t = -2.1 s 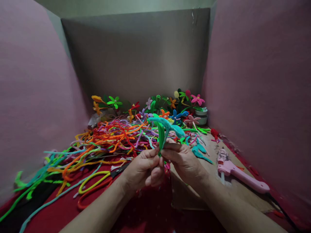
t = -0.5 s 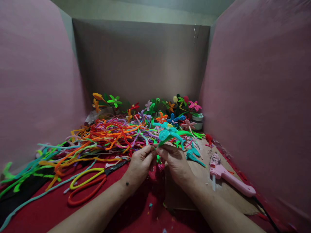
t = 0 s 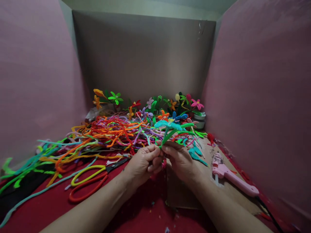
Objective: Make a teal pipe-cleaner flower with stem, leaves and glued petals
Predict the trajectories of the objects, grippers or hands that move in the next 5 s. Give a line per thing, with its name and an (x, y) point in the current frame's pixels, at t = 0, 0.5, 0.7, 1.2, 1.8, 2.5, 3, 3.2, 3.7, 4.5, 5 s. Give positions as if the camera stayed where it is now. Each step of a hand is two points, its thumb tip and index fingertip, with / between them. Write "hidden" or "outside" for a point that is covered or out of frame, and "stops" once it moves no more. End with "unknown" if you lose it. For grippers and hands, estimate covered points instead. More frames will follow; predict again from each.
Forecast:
teal pipe-cleaner flower with green stem and leaf: (168, 133) (169, 133) (171, 132) (165, 128) (169, 129) (170, 129) (161, 135) (168, 131) (172, 133) (173, 131) (173, 135)
left hand: (161, 148)/(161, 155) (161, 149)/(161, 159) (164, 150)/(165, 156) (161, 148)/(161, 154) (161, 153)/(162, 154) (165, 151)/(164, 155) (161, 149)/(158, 145) (162, 147)/(159, 145) (159, 153)/(161, 156) (161, 150)/(159, 158) (158, 154)/(161, 159)

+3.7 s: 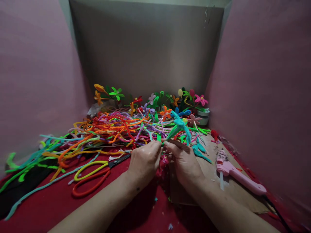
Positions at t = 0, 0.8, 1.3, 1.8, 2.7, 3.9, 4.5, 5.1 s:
teal pipe-cleaner flower with green stem and leaf: (176, 128) (176, 127) (177, 130) (175, 123) (175, 124) (176, 127) (167, 130) (158, 139)
left hand: (162, 149)/(164, 152) (164, 146)/(163, 154) (161, 150)/(164, 155) (165, 148)/(164, 157) (164, 145)/(159, 156) (168, 148)/(165, 156) (158, 136)/(158, 142) (158, 145)/(162, 146)
right hand: (166, 144)/(164, 142) (167, 145)/(164, 145) (166, 144)/(161, 145) (166, 147)/(164, 143) (166, 144)/(165, 141) (167, 142)/(166, 145) (164, 151)/(158, 149) (162, 167)/(158, 170)

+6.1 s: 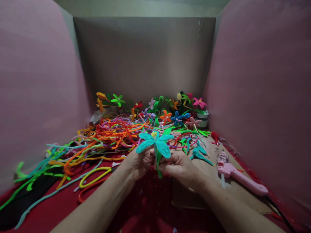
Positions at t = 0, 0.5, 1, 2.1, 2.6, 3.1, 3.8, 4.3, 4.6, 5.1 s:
teal pipe-cleaner flower with green stem and leaf: (157, 146) (160, 142) (161, 143) (162, 146) (172, 134) (179, 130) (183, 133) (185, 132) (186, 132) (183, 131)
right hand: (158, 169)/(158, 175) (164, 156)/(166, 167) (166, 155)/(170, 168) (163, 158)/(163, 170) (168, 152)/(167, 160) (170, 145)/(169, 149) (172, 143)/(173, 148) (173, 142)/(174, 147) (173, 143)/(172, 146) (170, 144)/(169, 145)

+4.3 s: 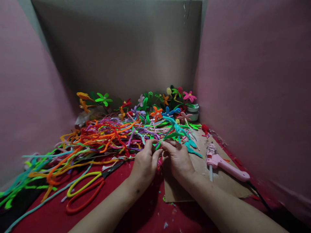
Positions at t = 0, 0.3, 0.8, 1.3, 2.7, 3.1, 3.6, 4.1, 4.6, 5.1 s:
teal pipe-cleaner flower with green stem and leaf: (173, 129) (174, 130) (171, 130) (169, 130) (161, 133) (165, 129) (163, 127) (166, 129) (166, 128) (164, 128)
left hand: (160, 149)/(160, 144) (159, 151)/(161, 143) (155, 146)/(159, 148) (155, 146)/(155, 153) (151, 158)/(149, 165) (155, 152)/(156, 157) (153, 149)/(152, 158) (154, 151)/(155, 160) (153, 149)/(150, 159) (152, 150)/(154, 158)
right hand: (161, 142)/(162, 146) (161, 142)/(161, 145) (158, 144)/(157, 145) (159, 146)/(155, 146) (152, 156)/(151, 156) (156, 149)/(157, 147) (155, 149)/(155, 151) (154, 150)/(153, 148) (155, 148)/(154, 153) (155, 149)/(154, 154)

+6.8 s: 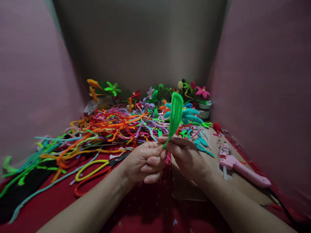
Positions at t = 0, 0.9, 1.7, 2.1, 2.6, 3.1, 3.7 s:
teal pipe-cleaner flower with green stem and leaf: (179, 119) (178, 124) (182, 123) (185, 121) (184, 123) (179, 120) (183, 119)
left hand: (165, 148)/(164, 156) (163, 142)/(166, 142) (153, 131)/(150, 142) (168, 144)/(165, 140) (168, 144)/(169, 151) (168, 144)/(167, 151) (165, 146)/(166, 153)
right hand: (165, 145)/(160, 140) (165, 144)/(165, 150) (165, 143)/(159, 141) (170, 139)/(169, 148) (168, 140)/(162, 145) (167, 141)/(161, 144) (168, 149)/(161, 140)

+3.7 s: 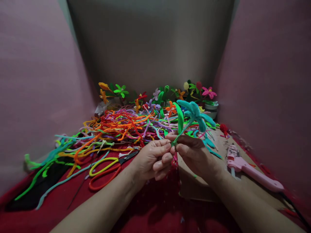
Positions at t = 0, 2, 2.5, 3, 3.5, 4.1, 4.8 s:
thin dark strip of floral tape: (77, 192) (149, 151) (159, 142) hidden hidden hidden hidden
left hand: (173, 145)/(173, 152) (145, 151)/(145, 151) (155, 135)/(153, 135) (175, 142)/(173, 137) (171, 141)/(172, 148) (171, 142)/(171, 146) (175, 148)/(172, 139)
right hand: (175, 148)/(169, 139) (178, 138)/(173, 138) (178, 139)/(172, 138) (178, 138)/(174, 142) (173, 141)/(170, 148) (173, 143)/(169, 141) (176, 140)/(177, 141)

